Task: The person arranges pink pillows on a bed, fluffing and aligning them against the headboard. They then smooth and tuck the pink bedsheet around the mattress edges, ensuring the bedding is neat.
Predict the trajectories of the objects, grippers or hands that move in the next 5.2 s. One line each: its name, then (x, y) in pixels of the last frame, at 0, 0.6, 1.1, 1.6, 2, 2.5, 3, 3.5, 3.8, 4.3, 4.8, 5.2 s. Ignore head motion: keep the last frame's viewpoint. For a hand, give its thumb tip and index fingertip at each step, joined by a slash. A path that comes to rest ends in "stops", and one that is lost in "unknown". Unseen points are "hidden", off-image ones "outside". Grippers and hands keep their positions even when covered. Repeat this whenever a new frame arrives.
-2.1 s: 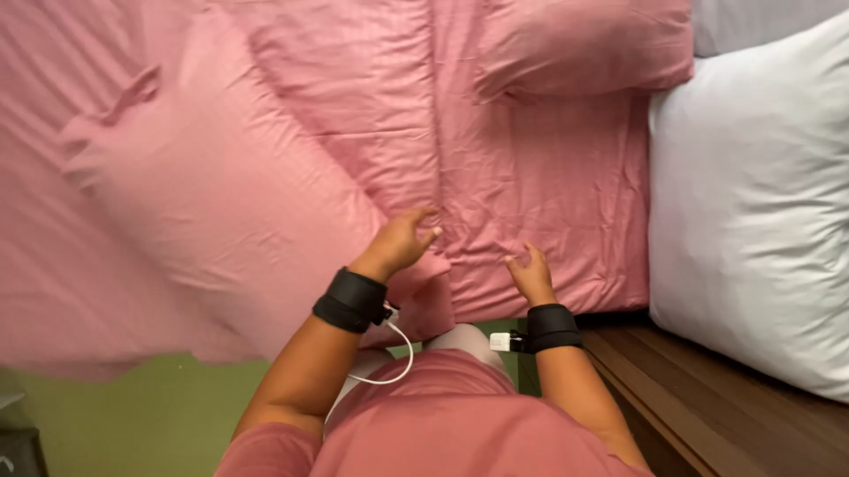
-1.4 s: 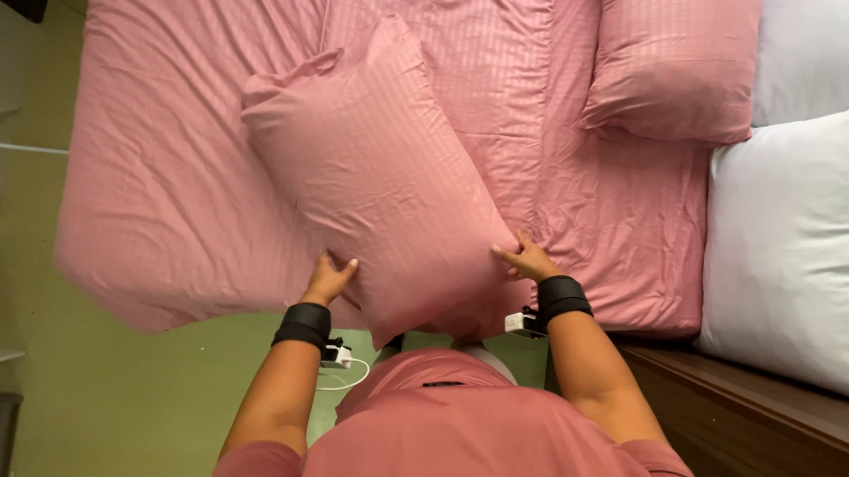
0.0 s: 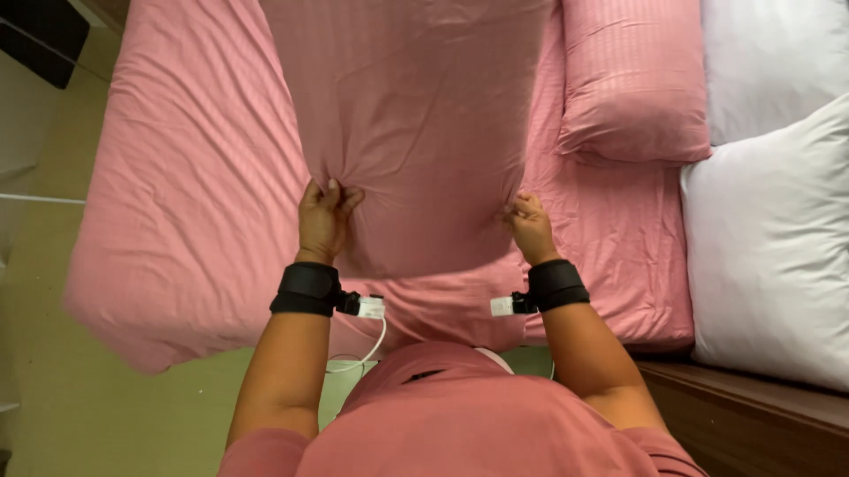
pink striped pillow: (414, 113) (485, 122) (483, 166) (489, 77) (489, 58) (447, 153) (450, 174) (462, 189) (457, 192) (471, 192) (465, 180) (469, 179)
left hand: (333, 181)/(337, 177) (375, 155)/(346, 96) (342, 141)/(342, 126) (325, 43)/outside (305, 103)/(310, 86) (352, 271)/(354, 271) (366, 298)/(354, 300) (383, 287)/(369, 295) (379, 279)/(364, 282) (369, 285)/(361, 291) (375, 283)/(359, 271) (393, 268)/(386, 259)
right hand: (508, 211)/(508, 198) (595, 167)/(614, 135) (614, 188)/(602, 165) (630, 134)/(634, 98) (638, 136)/(621, 116) (534, 262)/(532, 256) (497, 287)/(495, 284) (480, 305)/(478, 303) (484, 293)/(483, 290) (470, 272)/(469, 283) (460, 295)/(466, 297) (458, 299)/(462, 304)

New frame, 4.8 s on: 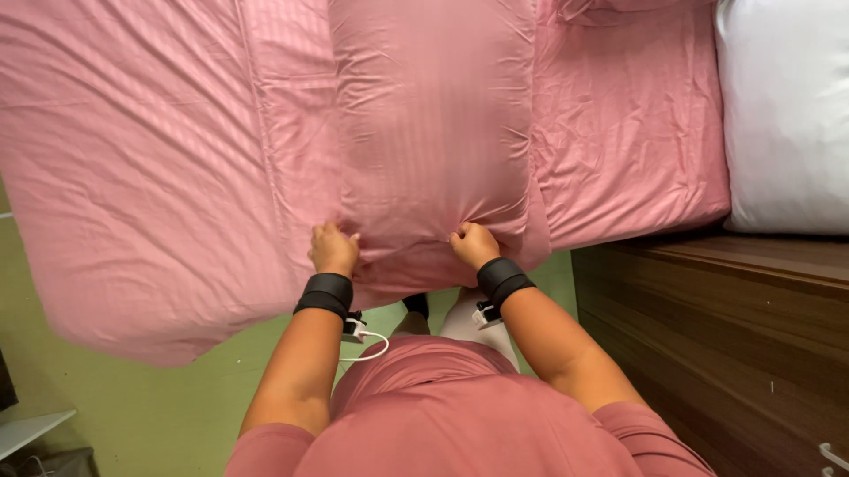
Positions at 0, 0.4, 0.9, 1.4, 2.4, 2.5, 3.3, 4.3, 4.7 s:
pink striped pillow: (432, 106) (436, 104) (450, 96) (434, 90) (421, 119) (421, 124) (426, 20) (434, 99) (422, 82)
left hand: (357, 236)/(337, 225) (373, 216)/(364, 206) (367, 221)/(363, 222) (360, 215)/(321, 203) (342, 250)/(335, 257) (343, 254)/(335, 263) (191, 68)/(230, 75) (24, 75)/outside (141, 96)/(106, 41)
right hand: (452, 234)/(459, 234) (449, 240)/(455, 243) (468, 235)/(480, 203) (513, 216)/(544, 196) (512, 225)/(512, 225) (510, 230)/(513, 228) (636, 141)/(646, 112) outside (824, 94)/(790, 66)

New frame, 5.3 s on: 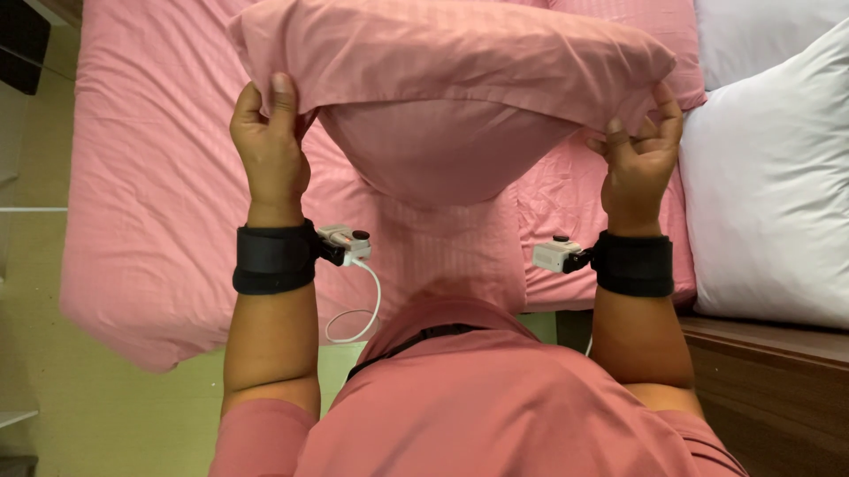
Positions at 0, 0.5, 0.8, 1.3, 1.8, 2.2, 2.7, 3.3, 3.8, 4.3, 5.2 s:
pink striped pillow: (444, 99) (446, 101) (447, 95) (438, 119) (427, 112) (374, 123) (357, 133) (488, 108) (496, 187) (455, 201) (431, 229)
left hand: (277, 78)/(293, 75) (251, 80)/(287, 65) (308, 87)/(305, 92) (300, 123)/(246, 57) (263, 98)/(265, 83) (357, 157)/(346, 134) (336, 146)/(389, 198) (415, 123)/(425, 115) (390, 163)/(425, 167) (343, 212)/(353, 205) (378, 265)/(373, 277)
right hand: (615, 118)/(651, 85) (629, 119)/(638, 101) (601, 129)/(624, 106) (613, 146)/(664, 85) (583, 120)/(602, 100) (500, 117)/(538, 80) (502, 138)/(500, 114) (528, 175)/(526, 177) (460, 242)/(454, 221) (556, 246)/(558, 236) (527, 290)/(528, 293)

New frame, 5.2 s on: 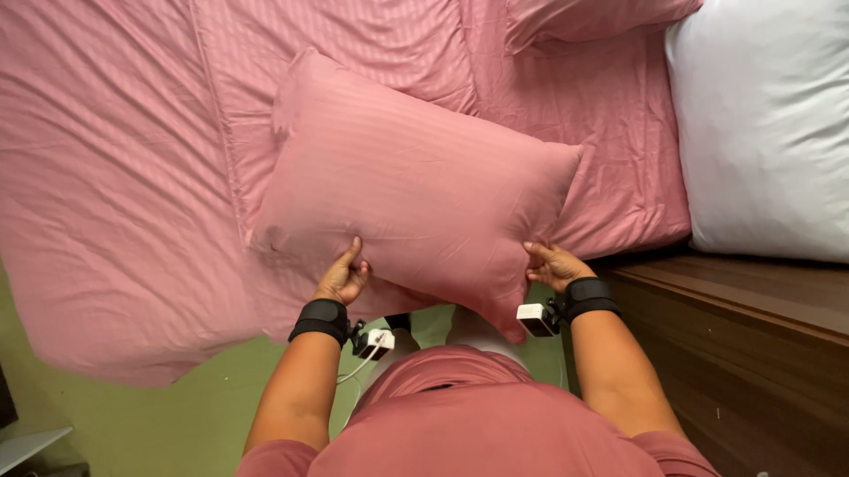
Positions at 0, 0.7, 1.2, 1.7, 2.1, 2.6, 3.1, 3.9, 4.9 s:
pink striped pillow: (414, 186) (454, 193) (625, 299) (692, 275) (652, 196) (632, 172) (635, 170) (629, 172) (641, 165)
left hand: (357, 239)/(356, 250) (380, 199)/(384, 201) (490, 224)/(493, 229) (565, 189)/(567, 202) (588, 213)/(555, 196) (608, 220)/(572, 212) (612, 226)/(569, 211) (501, 265)/(489, 258) (306, 218)/(311, 213)
right hand: (527, 245)/(529, 245) (552, 294)/(552, 289) (642, 464)/(649, 454) (675, 380)/(685, 377) (656, 287)/(670, 284) (640, 284)/(639, 290) (656, 280)/(658, 278) (565, 327)/(555, 309) (566, 275)/(578, 254)

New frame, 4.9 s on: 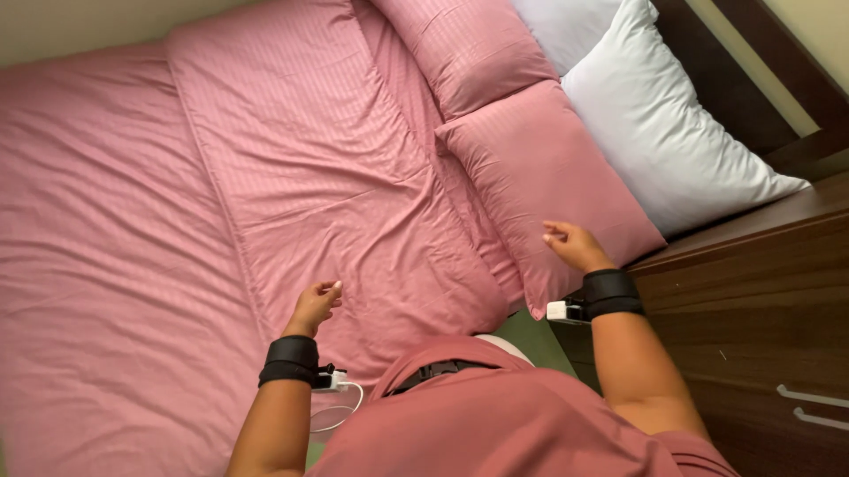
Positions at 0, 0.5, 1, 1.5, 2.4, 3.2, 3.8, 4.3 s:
pink striped pillow: (464, 46) (464, 46) (426, 45) (429, 22) (421, 33) outside (407, 166) (400, 196)
left hand: (342, 282)/(339, 283) (418, 180)/(416, 185) (436, 142)/(420, 157) (426, 132)/(399, 125) (427, 125)/(405, 137) outside (385, 279)/(380, 280) (433, 296)/(416, 266)
right hand: (544, 238)/(543, 224) (514, 186)/(517, 156) (522, 208)/(514, 190) (517, 196)/(514, 181) (514, 192)/(510, 175) (502, 184)/(509, 168) (466, 216)/(463, 199) (480, 300)/(453, 276)

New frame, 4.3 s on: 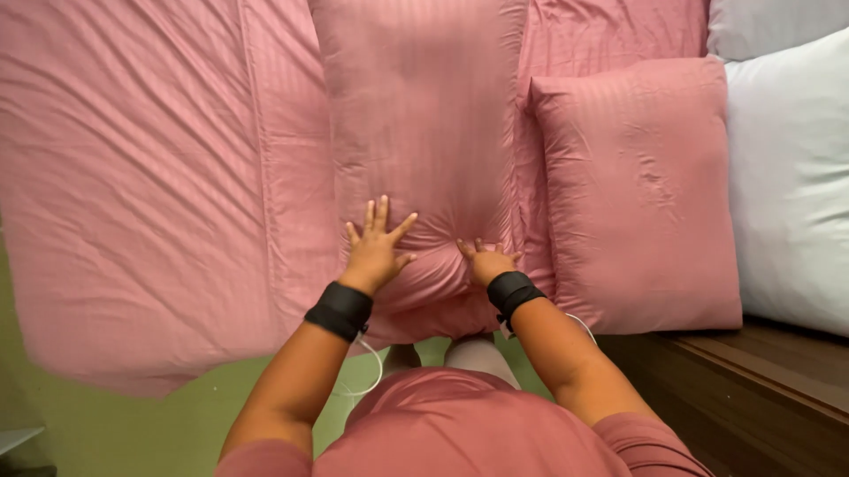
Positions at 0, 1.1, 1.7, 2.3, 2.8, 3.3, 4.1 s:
pink striped pillow: (422, 133) (419, 125) (380, 172) (382, 177) (365, 120) (373, 123) (267, 80)
left hand: (411, 260)/(411, 216) (392, 249)/(394, 196) (344, 269)/(336, 254) (392, 282)/(385, 276) (342, 163)/(335, 162) (357, 156)/(355, 166) (322, 56)/(331, 85)
right hand: (466, 285)/(456, 239) (456, 269)/(445, 226) (486, 276)/(505, 252) (410, 275)/(439, 213) (432, 295)/(422, 248) (496, 261)/(507, 282) (560, 160)/(617, 97)

